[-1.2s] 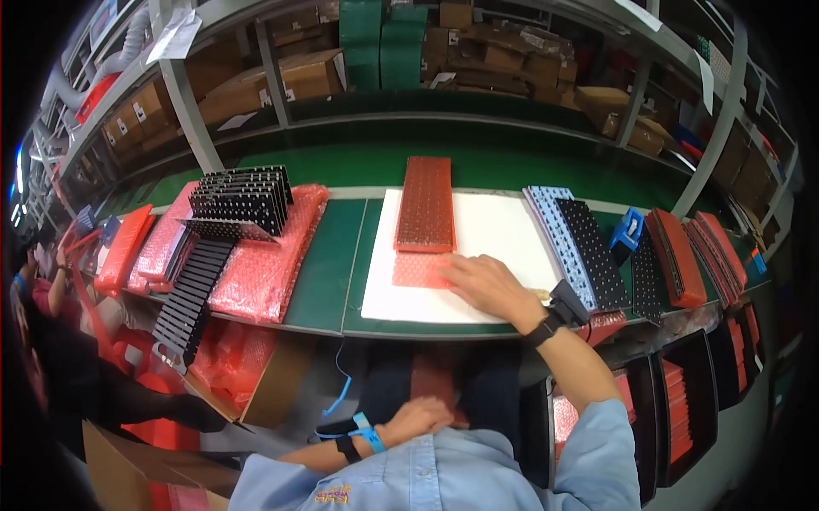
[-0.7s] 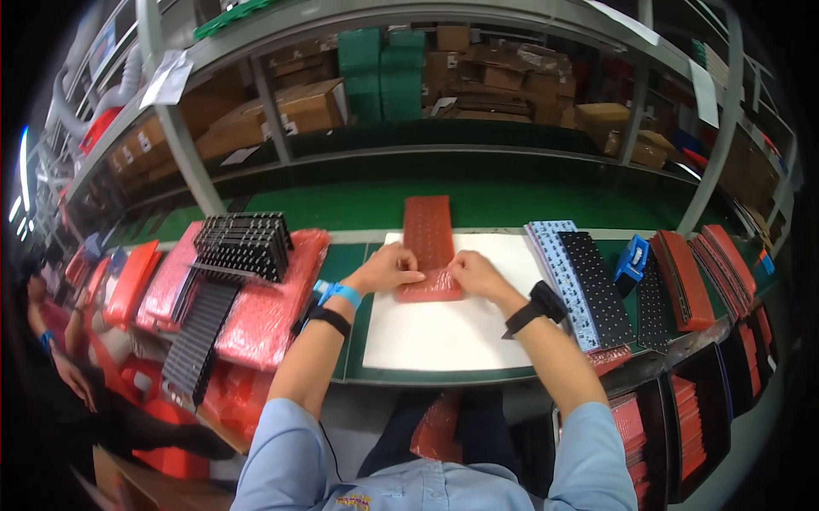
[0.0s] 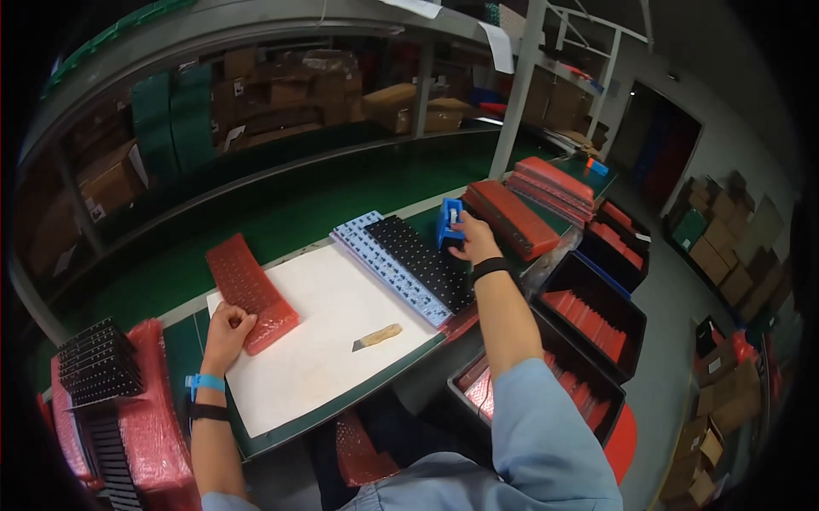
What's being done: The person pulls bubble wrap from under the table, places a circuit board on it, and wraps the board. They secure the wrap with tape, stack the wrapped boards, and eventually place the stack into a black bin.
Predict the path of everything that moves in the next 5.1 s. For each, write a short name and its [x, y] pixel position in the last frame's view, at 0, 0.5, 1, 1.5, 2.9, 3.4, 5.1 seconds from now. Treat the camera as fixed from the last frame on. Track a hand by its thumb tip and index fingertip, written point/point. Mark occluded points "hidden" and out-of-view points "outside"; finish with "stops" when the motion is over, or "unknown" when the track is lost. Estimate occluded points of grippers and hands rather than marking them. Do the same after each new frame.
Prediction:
circuit board stack in red bubble wrap: [251, 291] [250, 290] [221, 286] [234, 283] [225, 273] [224, 279] [277, 267]
left hand: [254, 316]/[247, 325] [260, 312]/[252, 322] [262, 316]/[256, 323] [265, 320]/[257, 326] [247, 302]/[235, 272] [266, 313]/[238, 272] [324, 360]/[333, 328]
right hand: [458, 209]/[453, 220] [459, 243]/[459, 249] [277, 329]/[281, 322] [269, 294]/[261, 271] [268, 278]/[250, 282] [268, 280]/[246, 286] [313, 272]/[292, 282]

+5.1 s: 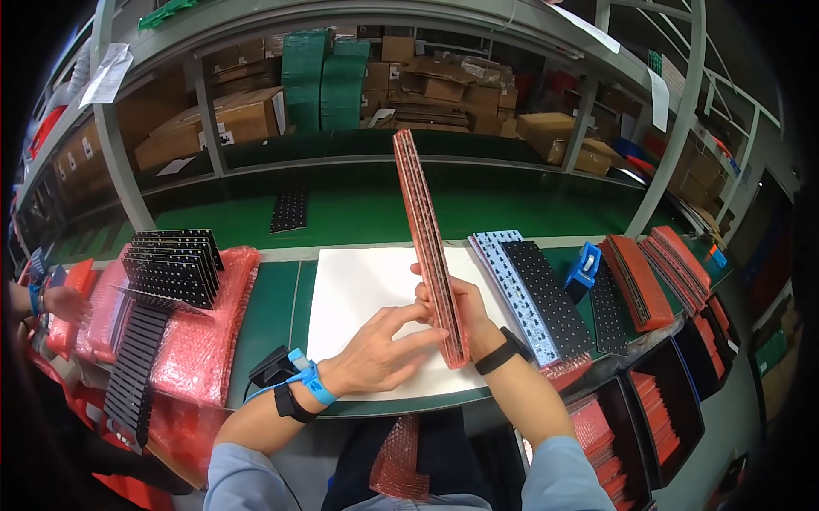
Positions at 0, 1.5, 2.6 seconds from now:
circuit board stack in red bubble wrap: [430, 248] [638, 274] [654, 315]
red bubble wrap strip: [399, 461] [399, 461] [429, 357]
left hand: [418, 357]/[445, 331] [397, 316]/[405, 302] [399, 482]/[423, 426]
right hand: [442, 268]/[417, 270] [639, 284]/[647, 270] [452, 269]/[450, 249]

